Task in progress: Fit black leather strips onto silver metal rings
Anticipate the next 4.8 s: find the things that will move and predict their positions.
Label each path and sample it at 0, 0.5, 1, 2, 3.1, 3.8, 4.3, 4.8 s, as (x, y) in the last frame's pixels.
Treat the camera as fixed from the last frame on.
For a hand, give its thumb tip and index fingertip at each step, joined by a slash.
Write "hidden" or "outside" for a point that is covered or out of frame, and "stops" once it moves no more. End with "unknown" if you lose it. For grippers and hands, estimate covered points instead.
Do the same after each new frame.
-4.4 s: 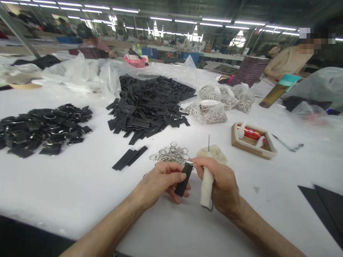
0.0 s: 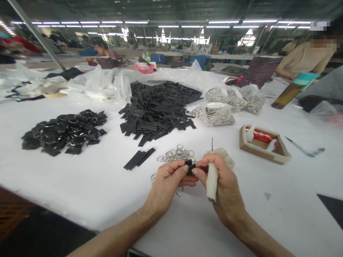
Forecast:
white-handled awl tool: (212, 178) (212, 176) (214, 175) (214, 177) (212, 176) (221, 173) (269, 155) (278, 149)
black leather strip: (189, 166) (191, 166) (192, 169) (192, 171) (191, 170) (190, 171) (190, 172) (203, 160)
silver metal ring: (194, 165) hidden hidden hidden hidden (190, 183) (189, 182) (203, 170)
left hand: (190, 166)/(193, 171) (196, 172)/(196, 172) (196, 174)/(201, 172) (198, 177)/(204, 177) (197, 175)/(201, 178) (195, 173)/(197, 179) (194, 170)/(195, 176) (208, 160)/(208, 165)
right hand: (197, 170)/(200, 168) (198, 170)/(202, 168) (199, 171)/(201, 165) (200, 172)/(202, 169) (200, 172)/(201, 169) (203, 166)/(207, 165) (237, 147)/(237, 157) (249, 152)/(251, 156)

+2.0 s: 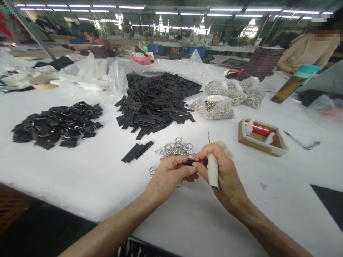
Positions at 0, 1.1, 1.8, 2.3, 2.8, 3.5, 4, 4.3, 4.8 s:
white-handled awl tool: (213, 168) (211, 167) (219, 164) (269, 146) (278, 140) (254, 145) (261, 146) (266, 146) (257, 148)
black leather strip: (191, 163) (190, 162) (189, 163) (188, 164) (201, 152) (198, 157) (199, 159) (201, 160) (202, 161)
silver metal ring: hidden hidden (188, 175) (187, 174) (201, 162) (197, 167) (198, 169) (200, 170) (201, 172)
left hand: (197, 168)/(202, 168) (195, 166)/(199, 169) (194, 164)/(195, 170) (193, 162)/(194, 168) (207, 152)/(206, 157) (203, 157)/(203, 163) (204, 159)/(205, 166) (205, 161)/(208, 167) (206, 163)/(210, 168)
right hand: (198, 163)/(201, 160) (199, 164)/(200, 161) (202, 158)/(206, 156) (237, 138)/(236, 149) (248, 143)/(250, 148) (234, 148)/(235, 151) (237, 148)/(239, 152) (233, 146)/(239, 153) (227, 149)/(233, 155)

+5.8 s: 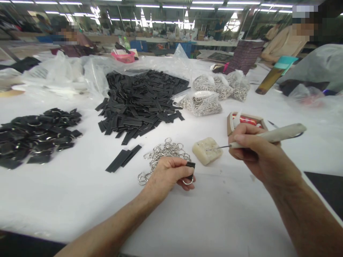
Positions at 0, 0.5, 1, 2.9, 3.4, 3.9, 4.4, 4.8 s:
white-handled awl tool: (265, 137) (241, 157) (240, 156) hidden (208, 170) (203, 179) stops
black leather strip: (190, 168) (183, 166) hidden hidden hidden hidden hidden hidden
silver metal ring: (188, 181) (181, 178) hidden hidden hidden hidden hidden hidden
black leather strip: hidden hidden hidden (173, 159) (186, 169) (183, 169) (184, 172) (182, 174)
silver metal ring: hidden hidden hidden hidden (191, 153) (188, 156) (188, 157) (185, 158)
left hand: (195, 169)/(196, 177) (189, 167)/(190, 173) (69, 150)/(54, 135) (173, 159)/(175, 158) (190, 168)/(193, 170) (187, 168)/(183, 147) (187, 170)/(186, 152) (187, 173)/(187, 155)
right hand: (233, 137)/(242, 145) (210, 151)/(212, 149) (211, 149)/(214, 141) unknown

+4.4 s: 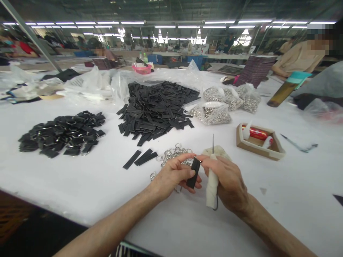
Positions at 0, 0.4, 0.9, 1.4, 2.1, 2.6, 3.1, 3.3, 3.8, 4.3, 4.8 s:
white-handled awl tool: (212, 183) (212, 183) (214, 176) (206, 187) (194, 171) (204, 172) (215, 172) (212, 170) (216, 165) (214, 171) (213, 170)
black leather strip: (193, 173) (192, 175) (191, 177) (188, 168) (183, 167) (181, 168) (191, 167) (190, 159) (192, 161) (194, 164) (194, 165)
silver metal ring: (199, 159) (196, 160) (195, 162) (189, 162) hidden hidden hidden hidden hidden hidden hidden
left hand: (197, 172)/(196, 156) (197, 174)/(197, 159) (197, 170)/(197, 167) (191, 163)/(190, 156) (185, 159)/(179, 158) (185, 166)/(182, 163) (191, 167)/(195, 168) (197, 168)/(201, 163) (196, 166)/(198, 166) (198, 169)/(204, 169) (200, 171)/(205, 167)
right hand: (205, 168)/(200, 166) (201, 169)/(198, 164) (202, 165)/(200, 161) (198, 171)/(193, 165) (191, 175)/(183, 178) unknown

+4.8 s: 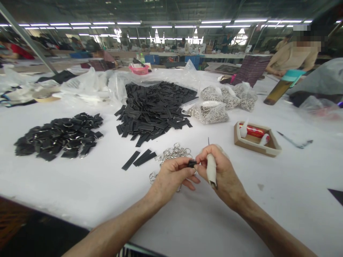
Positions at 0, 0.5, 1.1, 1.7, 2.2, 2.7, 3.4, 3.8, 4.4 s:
white-handled awl tool: (211, 168) (211, 169) (210, 168) (210, 168) (211, 168) (254, 152) (248, 149) (240, 150) (249, 151)
left hand: (198, 170)/(203, 165) (196, 168)/(200, 170) (196, 167)/(198, 172) (197, 171)/(201, 172) (196, 168)/(199, 173) (193, 165)/(194, 169) (197, 166)/(198, 171) (198, 167)/(200, 173) (199, 171)/(203, 173)
right hand: (199, 165)/(201, 162) (199, 165)/(201, 162) (199, 165)/(201, 163) (199, 165)/(201, 163) (197, 165)/(202, 164) (227, 146)/(226, 151) (230, 152)/(230, 156) (225, 154)/(224, 158) (220, 153)/(227, 161)

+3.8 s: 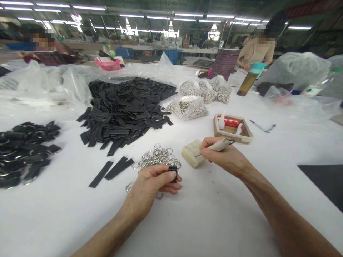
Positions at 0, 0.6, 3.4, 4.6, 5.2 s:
white-handled awl tool: (217, 146) (223, 149) (206, 164) (173, 185) (176, 193)
silver metal ring: (177, 173) (175, 180) hidden hidden hidden
black leather strip: (101, 174) (101, 174) (101, 176) (104, 177) (124, 166)
left hand: (176, 172)/(180, 177) (178, 176)/(183, 177) (101, 179)/(107, 174) (95, 186)/(102, 184) (122, 171)/(125, 173)
right hand: (204, 152)/(204, 156) (196, 154)/(204, 162) (187, 165)/(190, 155) (172, 176)/(167, 181) (170, 184)/(166, 186)

